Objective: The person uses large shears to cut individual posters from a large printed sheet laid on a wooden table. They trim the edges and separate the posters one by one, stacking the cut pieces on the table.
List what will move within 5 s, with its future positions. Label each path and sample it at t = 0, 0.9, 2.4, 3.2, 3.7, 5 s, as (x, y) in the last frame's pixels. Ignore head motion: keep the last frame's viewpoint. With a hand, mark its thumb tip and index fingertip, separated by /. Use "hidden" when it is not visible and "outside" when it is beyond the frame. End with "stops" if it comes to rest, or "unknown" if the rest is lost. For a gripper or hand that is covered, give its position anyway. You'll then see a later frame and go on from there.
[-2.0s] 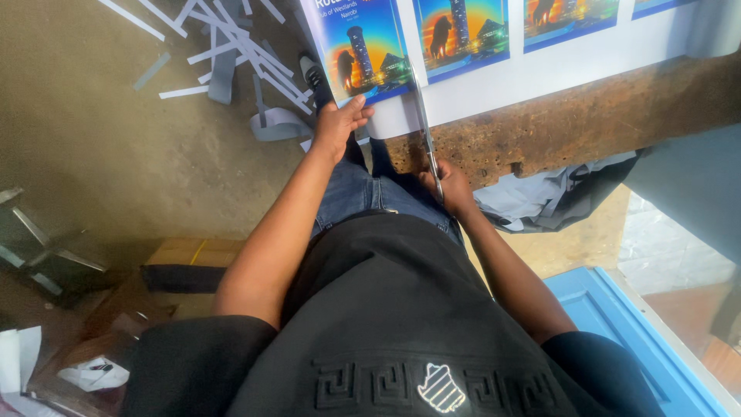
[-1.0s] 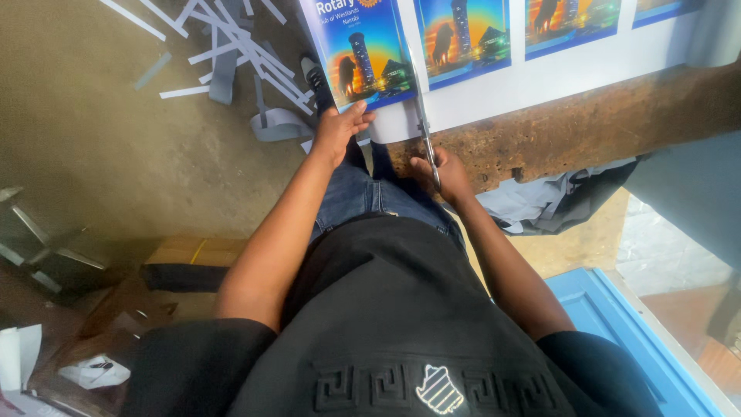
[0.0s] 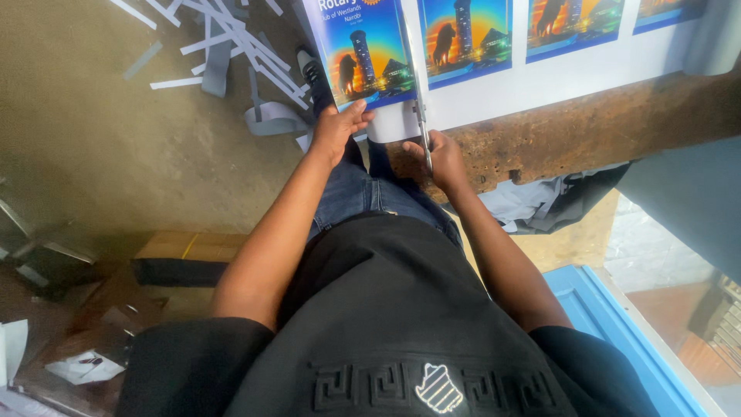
large metal shears: (420, 111) (415, 90) (410, 53) (408, 45) (407, 43) (409, 37)
cut blue Rotary posters: (364, 51) (361, 46) (361, 46) (360, 43) (357, 44) outside
left hand: (366, 100)/(358, 106) (365, 97)/(361, 97) (365, 100)/(362, 100) (365, 98)/(362, 99) (365, 100)/(362, 100) outside
right hand: (403, 145)/(423, 153) (396, 124)/(416, 134) (385, 84)/(411, 98) (382, 76)/(410, 91) stops

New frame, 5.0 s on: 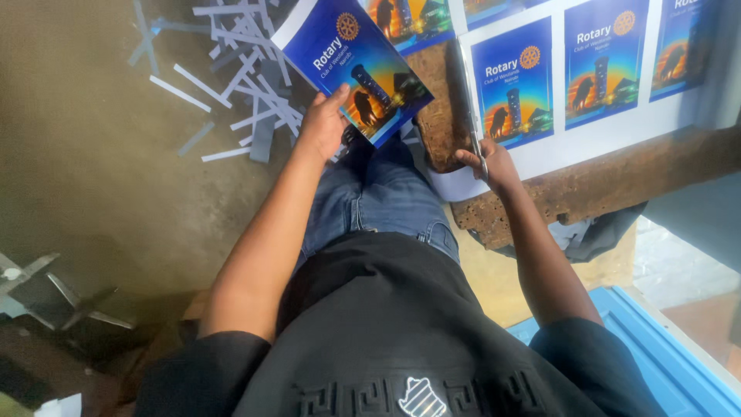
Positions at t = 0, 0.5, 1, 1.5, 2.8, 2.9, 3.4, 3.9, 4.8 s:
large metal shears: (472, 122) (471, 115) (467, 105) (464, 108) (457, 81) (457, 76) (458, 67) (454, 62) (450, 27)
cut blue Rotary posters: (353, 70) (383, 40) (377, 36) (378, 37) (379, 33) stops
left hand: (352, 83)/(346, 83) (381, 55)/(369, 58) (379, 58)/(365, 57) (378, 60)/(365, 60) (380, 57)/(369, 56) (384, 55)/(371, 53) (383, 50)/(371, 49) stops
right hand: (455, 151)/(474, 162) (456, 145)/(473, 154) (452, 134)/(468, 144) (453, 139)/(468, 147) (446, 116)/(459, 120) (447, 107)/(458, 112) (445, 101)/(456, 105) (439, 92)/(451, 99) (429, 59)/(445, 70)

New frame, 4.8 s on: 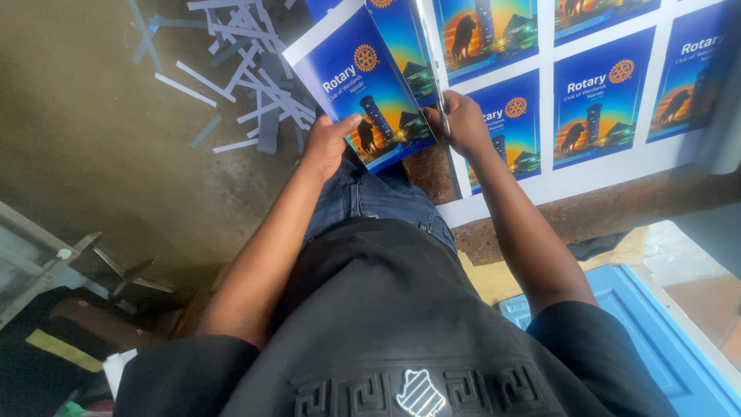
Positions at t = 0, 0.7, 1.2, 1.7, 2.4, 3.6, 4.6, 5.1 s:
large metal shears: (437, 76) (434, 58) (432, 51) (430, 42) (431, 41) (429, 28) (424, 37) (423, 17)
cut blue Rotary posters: (362, 87) (360, 88) (361, 87) (360, 86) (360, 98) outside outside outside
left hand: (366, 114)/(356, 103) (364, 118)/(355, 104) (364, 116)/(355, 101) (363, 120)/(353, 101) (359, 135)/(354, 120) outside outside outside
right hand: (414, 111)/(433, 116) (417, 101)/(422, 98) (419, 93)/(423, 95) (415, 88)/(423, 93) (429, 80)/(437, 85) (408, 72)/(424, 77) (410, 81)/(428, 86) (407, 59)/(424, 63)

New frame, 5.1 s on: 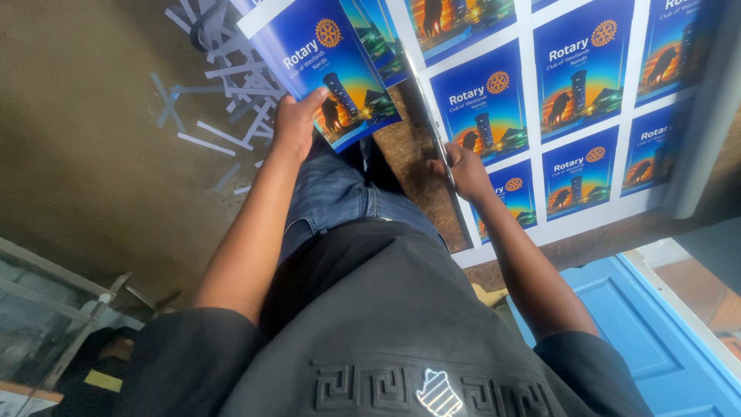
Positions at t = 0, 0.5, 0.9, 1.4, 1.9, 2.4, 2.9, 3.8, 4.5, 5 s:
large metal shears: (435, 132) (433, 131) (432, 121) (429, 108) (424, 104) (420, 90) (414, 79) (408, 66) (404, 42) (400, 28)
right hand: (425, 165)/(438, 164) (424, 164)/(438, 166) (421, 153)/(437, 155) (414, 140)/(432, 143) (412, 140)/(428, 143) (403, 125)/(422, 128) (395, 112)/(413, 116) (390, 103)/(408, 106) (388, 87)/(396, 83) (392, 73)/(395, 72)

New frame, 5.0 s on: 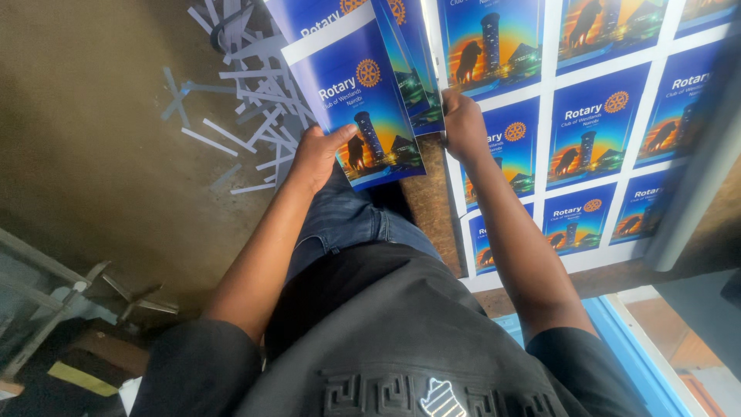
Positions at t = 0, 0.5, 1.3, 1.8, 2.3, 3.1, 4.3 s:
large metal shears: (438, 75) (437, 66) (443, 73) (434, 56) (435, 54) (434, 61) (485, 242)
cut blue Rotary posters: (359, 95) (359, 93) (365, 113) hidden hidden outside outside
left hand: (365, 124)/(357, 126) (362, 126)/(355, 122) (353, 146)/(349, 137) unknown
right hand: (425, 114)/(427, 113) (420, 106)/(426, 108) (425, 98)/(436, 104) (429, 96)/(443, 108) (430, 93)/(439, 104) (429, 101)/(441, 115) (463, 271)/(471, 273)

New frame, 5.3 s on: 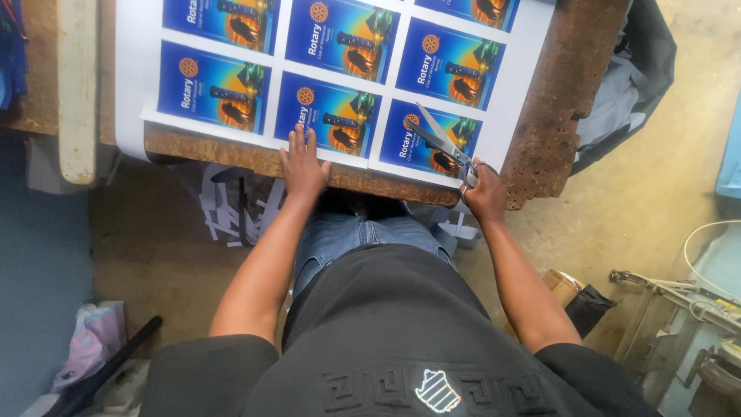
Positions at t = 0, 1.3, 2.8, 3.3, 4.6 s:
large metal shears: (452, 151) (497, 185) (486, 140) (486, 136) (500, 94)
large printed poster sheet: (336, 75) (337, 84) (349, 5) (341, 14) (363, 5)
left hand: (328, 162)/(311, 130) (376, 196)/(368, 164) outside (434, 116)/(433, 115) (455, 82)/(451, 80)
right hand: (465, 182)/(471, 165) (480, 215)/(491, 221) (471, 178)/(490, 184) (470, 174)/(490, 183) (483, 135)/(501, 141)

